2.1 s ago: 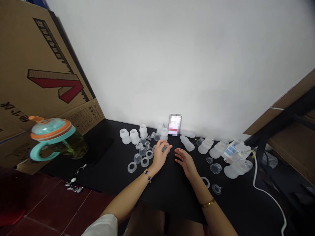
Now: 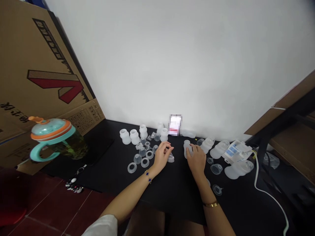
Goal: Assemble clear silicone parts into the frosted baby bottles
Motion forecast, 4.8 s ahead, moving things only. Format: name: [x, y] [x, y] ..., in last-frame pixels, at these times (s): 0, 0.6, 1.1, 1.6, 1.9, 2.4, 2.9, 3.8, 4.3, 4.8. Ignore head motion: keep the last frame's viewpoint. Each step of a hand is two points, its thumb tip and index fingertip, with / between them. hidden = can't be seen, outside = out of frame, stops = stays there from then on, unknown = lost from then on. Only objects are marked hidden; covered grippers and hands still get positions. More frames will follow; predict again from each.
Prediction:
frosted baby bottle: [188, 148] [185, 148] [186, 148] [185, 150] [181, 150] [176, 154] [172, 156] [173, 154] [174, 152] [175, 152]
clear silicone nipple with collar: [170, 157] [171, 152] [171, 154] [172, 152] [166, 152] [164, 149] [163, 149] [166, 149] [168, 145] [169, 145]
left hand: [172, 147]/[171, 150] [171, 147]/[171, 149] [171, 146]/[170, 148] [168, 142]/[167, 145] [166, 141]/[164, 144] [161, 138]/[160, 142] [158, 138]/[158, 142] [161, 139]/[161, 143] [166, 141]/[163, 139] [168, 142]/[167, 143]
right hand: [188, 148]/[189, 144] [184, 149]/[189, 143] [184, 150]/[188, 144] [181, 151]/[185, 145] [179, 154]/[181, 146] [176, 159]/[175, 149] [171, 162]/[170, 151] [171, 160]/[171, 151] [172, 157]/[173, 149] [173, 156]/[174, 149]

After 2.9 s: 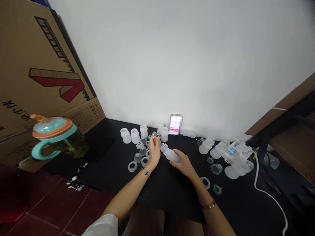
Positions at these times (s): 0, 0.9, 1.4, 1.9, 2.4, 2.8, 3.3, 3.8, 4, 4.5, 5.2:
frosted baby bottle: [172, 155] [173, 154] [175, 152] [176, 152] [176, 152] [176, 152] [178, 152] [176, 155] [177, 160] stops
clear silicone nipple with collar: [164, 148] [166, 148] [168, 145] [170, 144] [170, 144] [170, 144] [175, 141] [175, 141] [182, 147] [183, 148] [184, 149]
left hand: [159, 137]/[158, 141] [162, 139]/[161, 142] [167, 141]/[164, 139] [169, 142]/[168, 142] [169, 141]/[168, 142] [169, 142]/[168, 142] [174, 147]/[174, 143] [177, 150]/[178, 146] [179, 154]/[182, 152] [181, 155]/[183, 152] [181, 157]/[182, 151]
right hand: [171, 162]/[171, 151] [171, 160]/[172, 150] [173, 157]/[174, 149] [173, 156]/[174, 148] [173, 156]/[174, 148] [173, 156]/[174, 148] [175, 152]/[175, 145] [184, 146]/[182, 142] [188, 145]/[182, 142] [186, 145]/[182, 144] [186, 145]/[184, 146]

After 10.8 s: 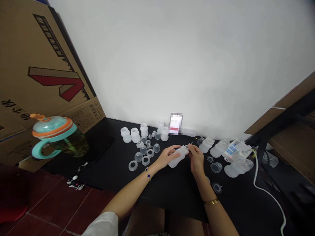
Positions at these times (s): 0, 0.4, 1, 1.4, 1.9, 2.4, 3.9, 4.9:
left hand: [181, 154]/[182, 147] [181, 154]/[182, 148] [181, 153]/[181, 147] [179, 151]/[179, 147] [176, 146]/[180, 147] [174, 145]/[180, 147] [180, 153]/[179, 146] [178, 150]/[181, 148]
right hand: [189, 145]/[188, 146] [189, 144]/[188, 147] [187, 144]/[186, 144] [184, 146]/[183, 144] [186, 146]/[184, 141] stops

